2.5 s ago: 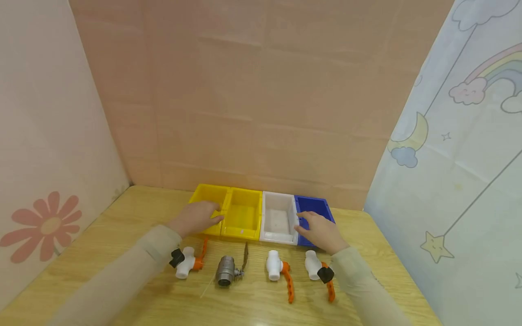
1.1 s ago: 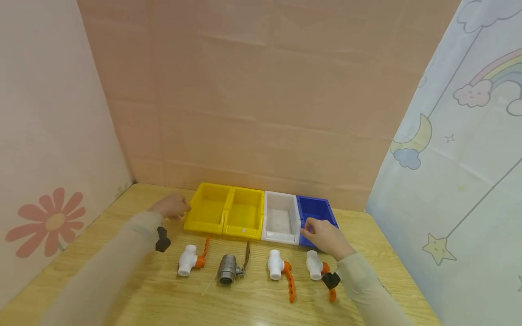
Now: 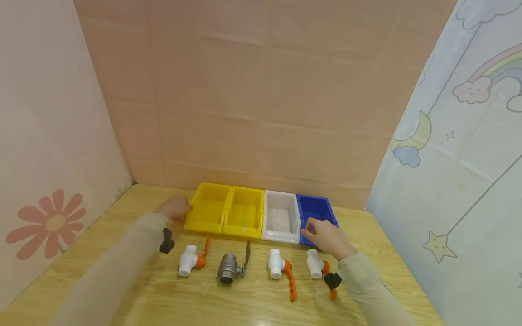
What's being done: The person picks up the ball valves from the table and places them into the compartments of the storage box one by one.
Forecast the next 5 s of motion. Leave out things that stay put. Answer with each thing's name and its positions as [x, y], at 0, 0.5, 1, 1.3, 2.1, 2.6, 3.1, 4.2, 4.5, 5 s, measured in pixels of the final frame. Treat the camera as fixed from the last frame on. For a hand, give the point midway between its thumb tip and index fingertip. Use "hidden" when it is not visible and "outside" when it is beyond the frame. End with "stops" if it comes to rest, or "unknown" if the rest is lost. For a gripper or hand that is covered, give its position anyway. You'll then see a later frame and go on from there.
white ball valve with orange handle: [317, 265] [317, 265] [317, 265] [317, 265] [316, 263] [316, 263] [316, 263] [321, 208] [322, 200] [324, 186]
right hand: [309, 236] [309, 237] [315, 245] [314, 256] [315, 267] [315, 269] [315, 269] [321, 212] [320, 203] [324, 187]

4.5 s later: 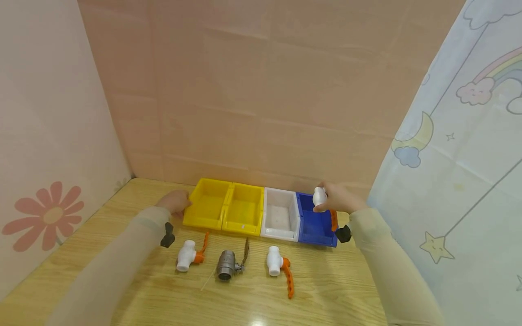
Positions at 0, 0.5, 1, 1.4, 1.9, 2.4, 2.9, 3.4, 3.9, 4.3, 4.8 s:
white ball valve with orange handle: [322, 198] [325, 184] [317, 195] [313, 199] [312, 206] [310, 210] [310, 212] stops
right hand: [320, 201] [324, 186] [316, 197] [313, 201] [313, 208] [312, 212] [312, 214] stops

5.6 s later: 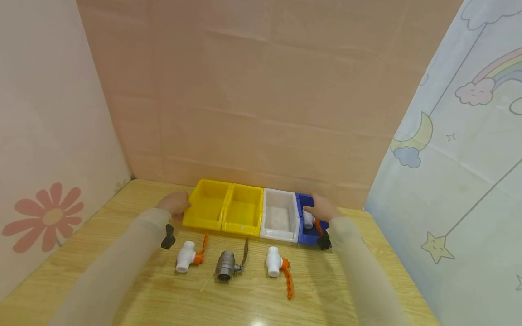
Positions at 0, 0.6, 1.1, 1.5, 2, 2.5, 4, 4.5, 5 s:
right hand: [311, 201] [296, 201] [275, 240] [270, 261] [271, 267] [271, 268] [271, 271] stops

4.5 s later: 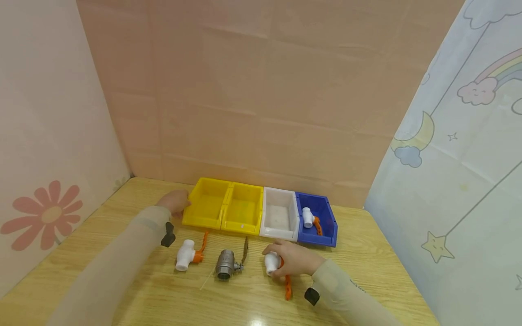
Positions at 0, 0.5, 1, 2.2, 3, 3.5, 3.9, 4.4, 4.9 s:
white ball valve with orange handle: [273, 263] [272, 264] [267, 262] [277, 216] [284, 185] [286, 187] [283, 196] [278, 201] [277, 206]
right hand: [270, 269] [267, 271] [263, 267] [273, 221] [280, 188] [284, 188] [282, 198] [276, 203] [276, 208]

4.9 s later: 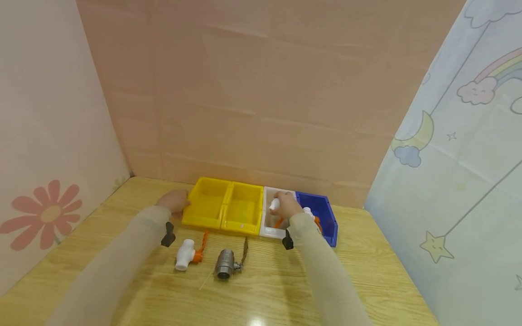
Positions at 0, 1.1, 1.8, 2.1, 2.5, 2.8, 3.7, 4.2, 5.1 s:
right hand: [275, 208] [274, 210] [274, 210] [274, 211] [274, 211] [274, 211] [275, 196] [280, 202] [346, 246]

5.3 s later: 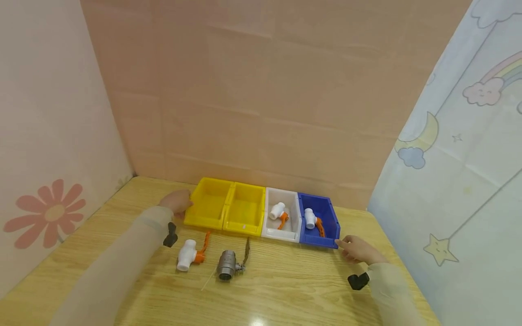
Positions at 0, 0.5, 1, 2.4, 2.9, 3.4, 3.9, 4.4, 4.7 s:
left hand: [192, 203] [192, 204] [192, 203] [248, 237] [242, 264] [241, 268] [240, 270] [239, 274] [237, 275]

